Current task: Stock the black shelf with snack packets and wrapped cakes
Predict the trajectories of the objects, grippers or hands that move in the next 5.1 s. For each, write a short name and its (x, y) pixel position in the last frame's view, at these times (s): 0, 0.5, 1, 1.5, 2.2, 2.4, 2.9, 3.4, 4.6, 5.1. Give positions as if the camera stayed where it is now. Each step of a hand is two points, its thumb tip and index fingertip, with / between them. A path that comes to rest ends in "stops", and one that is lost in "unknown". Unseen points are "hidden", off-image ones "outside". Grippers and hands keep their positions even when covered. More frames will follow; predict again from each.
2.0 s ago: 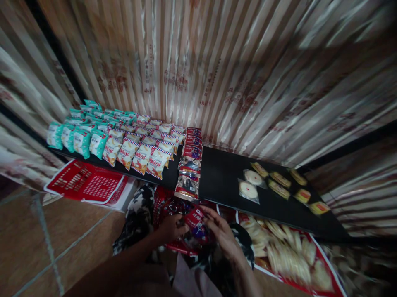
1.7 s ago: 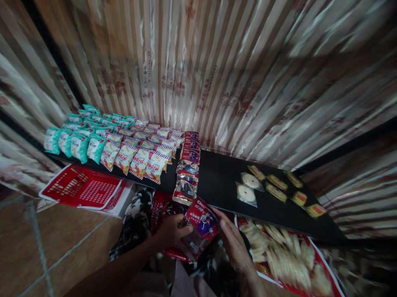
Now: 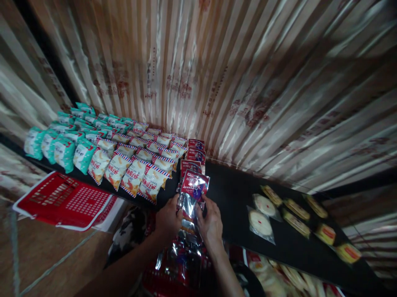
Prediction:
red and silver snack packet: (192, 202) (192, 199) (192, 198) (191, 216) (195, 202) (195, 203) (191, 200) (190, 199) (187, 201) (187, 200)
left hand: (179, 211)/(178, 195) (184, 193)/(182, 182) (190, 182)/(188, 170) (207, 185)/(207, 172) (207, 166)/(202, 157) (206, 166)/(202, 157) (203, 166)/(200, 157) (202, 165)/(199, 156) stops
right hand: (199, 205)/(201, 196) (200, 205)/(202, 195) (199, 205)/(202, 195) (202, 204)/(203, 196) (208, 201)/(206, 195) (214, 194)/(209, 190) (209, 191)/(202, 186) (214, 177)/(208, 173) (203, 205)/(197, 198) (214, 177)/(209, 173)

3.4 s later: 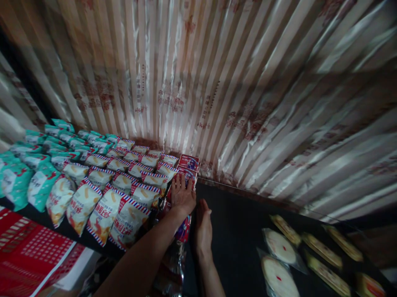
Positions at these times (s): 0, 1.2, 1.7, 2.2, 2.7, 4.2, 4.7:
red and silver snack packet: (181, 237) (177, 241) (177, 239) (178, 236) (176, 234) (159, 246) (159, 246)
row of red and silver snack packets: (185, 183) (182, 185) (182, 184) (183, 182) (183, 183) (178, 188) (178, 188)
left hand: (194, 191)/(190, 179) (191, 190)/(188, 178) (191, 192)/(188, 179) (191, 190)/(188, 178) (191, 188)/(188, 178) outside outside
right hand: (209, 211)/(203, 201) (196, 257)/(189, 238) (209, 210)/(203, 202) (204, 193)/(199, 188) (195, 236)/(195, 221) outside outside

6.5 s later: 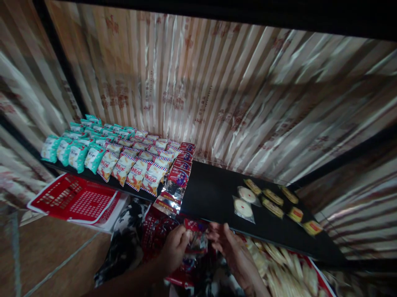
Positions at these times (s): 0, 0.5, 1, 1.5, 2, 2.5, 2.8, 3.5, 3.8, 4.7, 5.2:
red and silver snack packet: (197, 237) (200, 209) (196, 165) (188, 157) (187, 155) (187, 155) (186, 152) stops
red and silver snack packet: hidden hidden hidden hidden hidden hidden hidden hidden hidden (187, 241) (202, 225)
left hand: (189, 231)/(191, 241) (194, 201)/(194, 207) (190, 180)/(194, 168) (189, 170)/(189, 161) (189, 167)/(187, 159) (188, 167)/(190, 161) (198, 193)/(206, 188) unknown
right hand: (223, 224)/(211, 226) (207, 219)/(202, 216) (197, 166)/(197, 168) (190, 156)/(190, 157) (190, 155)/(192, 153) (193, 159)/(193, 158) (200, 188)/(203, 183) (183, 247)/(179, 235) (186, 248)/(181, 240) (195, 237)/(191, 243) (224, 219)/(234, 206)

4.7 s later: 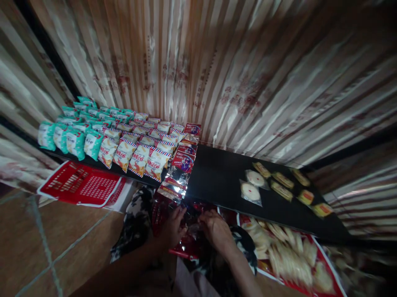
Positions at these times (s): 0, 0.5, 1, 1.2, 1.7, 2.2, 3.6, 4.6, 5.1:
red and silver snack packet: (194, 223) (210, 211) (209, 207) (208, 200) (202, 168) (196, 146) (192, 132) stops
left hand: (184, 230)/(186, 211) (197, 219)/(198, 220) (197, 211)/(195, 204) (190, 208)/(191, 194) (187, 187)/(194, 172) (194, 165)/(194, 152) (197, 146)/(195, 139) stops
right hand: (202, 220)/(198, 226) (236, 207)/(247, 193) (218, 206)/(216, 200) (217, 200)/(215, 196) (208, 164)/(208, 163) (202, 143)/(203, 142) (199, 133)/(199, 132) stops

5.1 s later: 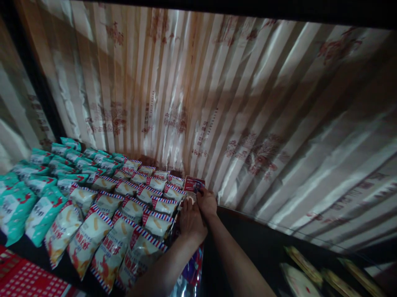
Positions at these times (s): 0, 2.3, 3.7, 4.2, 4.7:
red and silver snack packet: hidden hidden outside outside (198, 240)
left hand: (201, 220)/(195, 202) outside outside outside outside/(195, 273)
right hand: (200, 193)/(200, 190) outside outside outside (208, 237)/(210, 224)

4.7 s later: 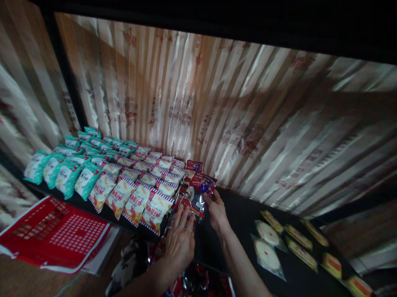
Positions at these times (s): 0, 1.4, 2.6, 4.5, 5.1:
red and silver snack packet: (197, 196) (189, 186) stops
left hand: (190, 234)/(194, 215) (196, 215)/(193, 201) (211, 257)/(217, 245) unknown
right hand: (204, 193)/(206, 188) (197, 184)/(199, 178) (216, 224)/(215, 217) outside outside/(199, 290)

